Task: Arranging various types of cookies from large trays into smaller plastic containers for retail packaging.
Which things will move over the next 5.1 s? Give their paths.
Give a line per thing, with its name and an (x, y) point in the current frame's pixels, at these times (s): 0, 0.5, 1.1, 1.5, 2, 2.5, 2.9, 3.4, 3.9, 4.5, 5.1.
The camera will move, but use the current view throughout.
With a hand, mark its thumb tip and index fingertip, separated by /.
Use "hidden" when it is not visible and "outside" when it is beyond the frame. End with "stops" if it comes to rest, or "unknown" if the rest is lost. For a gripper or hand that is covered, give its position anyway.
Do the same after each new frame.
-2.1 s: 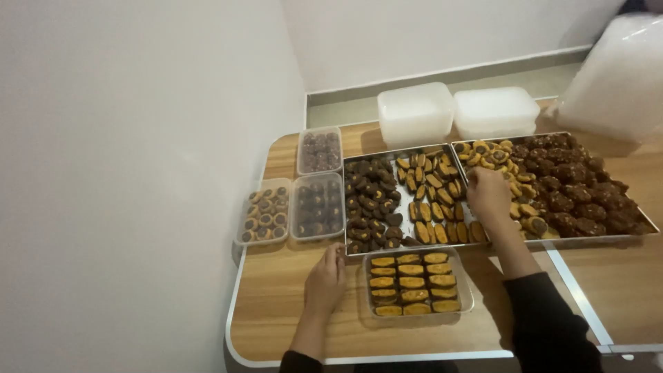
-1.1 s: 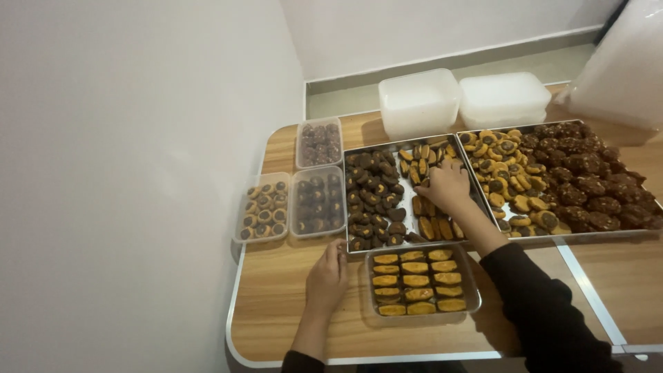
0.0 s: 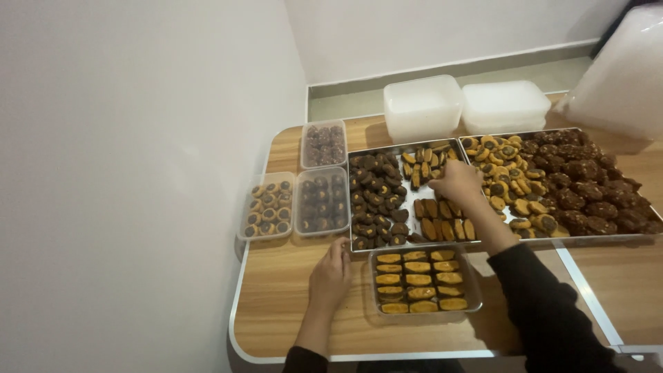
oblong yellow cookie with chocolate edges: (439, 193) (456, 247) (448, 289) stops
right hand: (429, 184)/(446, 187) (461, 265)/(458, 245) (454, 300)/(447, 288) (454, 299)/(445, 288) (454, 300)/(447, 290) (454, 299)/(450, 288) (454, 300)/(448, 286) (455, 299)/(449, 285) (455, 298)/(453, 293) (475, 255)/(471, 247) (476, 254)/(473, 247)

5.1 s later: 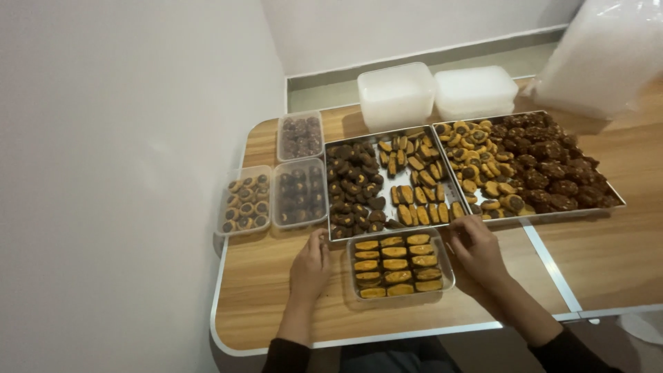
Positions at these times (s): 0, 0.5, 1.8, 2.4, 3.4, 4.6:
left hand: (324, 247)/(326, 232) (324, 246)/(325, 232) (408, 140)/(398, 149) (398, 151)/(396, 147) (397, 174)/(395, 172) (408, 154)/(405, 150)

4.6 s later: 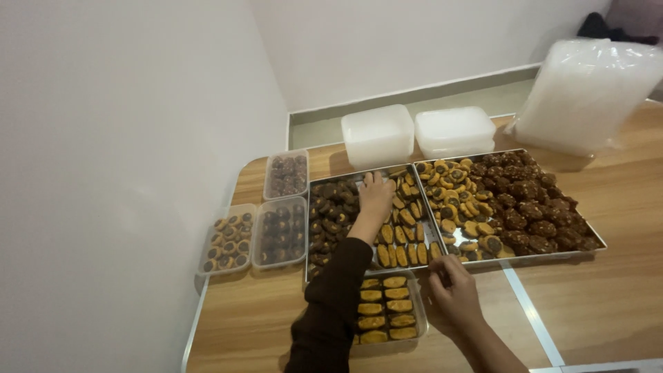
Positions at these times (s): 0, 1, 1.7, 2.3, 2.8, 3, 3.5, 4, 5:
left hand: (392, 194)/(389, 190) (406, 207)/(390, 195) (403, 204)/(396, 188) (406, 204)/(392, 188) (410, 200)/(395, 197) (411, 195)/(396, 196) (406, 208)/(389, 197) (405, 205)/(392, 196) (404, 194)/(392, 194)

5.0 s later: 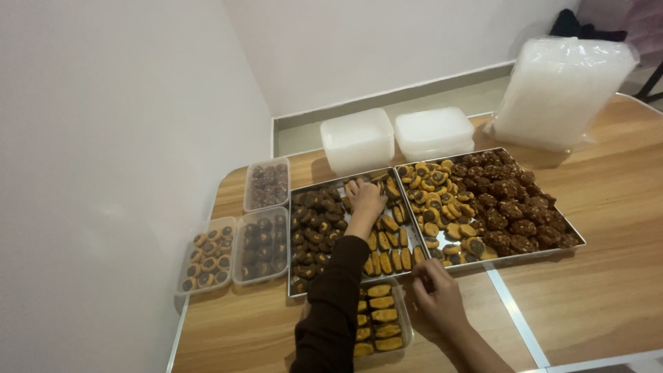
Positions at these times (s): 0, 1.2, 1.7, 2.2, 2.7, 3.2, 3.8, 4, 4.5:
left hand: (387, 197)/(375, 198) (384, 198)/(372, 198) (365, 198)/(369, 198) (374, 185)/(368, 191) (385, 188)/(373, 193) (382, 192)/(374, 192) (372, 188)/(373, 192) (362, 185)/(364, 186) (365, 185)/(365, 178)

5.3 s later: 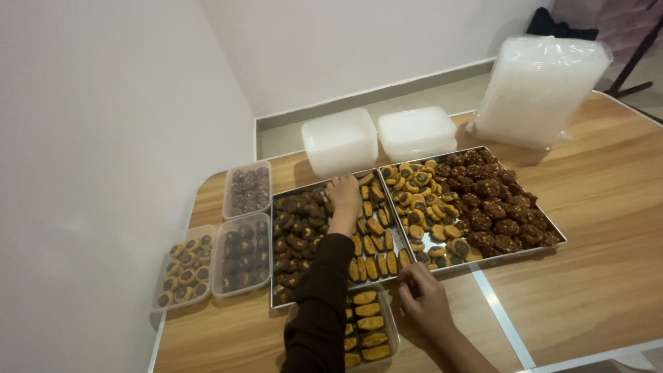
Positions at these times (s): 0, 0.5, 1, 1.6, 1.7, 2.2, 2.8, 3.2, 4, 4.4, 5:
oblong yellow cookie with chocolate edges: hidden hidden hidden hidden hidden hidden hidden hidden hidden (325, 186) (333, 219)
left hand: (352, 196)/(350, 182) (357, 192)/(354, 187) (351, 188)/(359, 184) (365, 181)/(360, 179) (367, 181)/(361, 179) (348, 197)/(356, 190) (360, 222)/(360, 209) (376, 205)/(363, 185) (338, 189)/(326, 186) (341, 190)/(327, 186) (327, 225)/(322, 231)

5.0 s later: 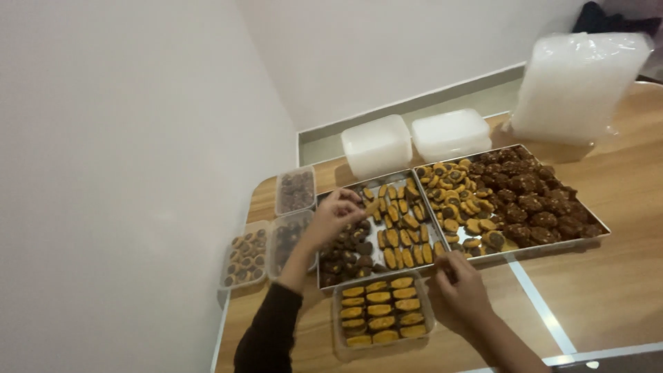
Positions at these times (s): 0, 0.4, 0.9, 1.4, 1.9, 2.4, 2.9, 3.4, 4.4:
oblong yellow cookie with chocolate edges: (371, 208) (375, 288) (390, 303) (378, 321) (379, 319) (379, 319) (379, 319) (379, 319) hidden
oblong yellow cookie with chocolate edges: hidden (395, 257) (395, 257) (395, 257) (395, 257) (395, 257) (395, 257) (392, 254) (362, 318)
left hand: (366, 214)/(361, 220) (372, 315)/(383, 294) (379, 321)/(387, 309) (346, 332)/(341, 317) (350, 347)/(342, 321) (355, 346)/(346, 318) (350, 342)/(344, 320) (351, 343)/(344, 320) (353, 348)/(348, 327)
right hand: (443, 273)/(436, 276) (420, 295)/(412, 287) (403, 309)/(400, 301) (377, 333)/(374, 326) (413, 274)/(405, 266) (422, 252)/(426, 259) (393, 248)/(405, 241) (395, 257)/(406, 253) (369, 339)/(378, 330)

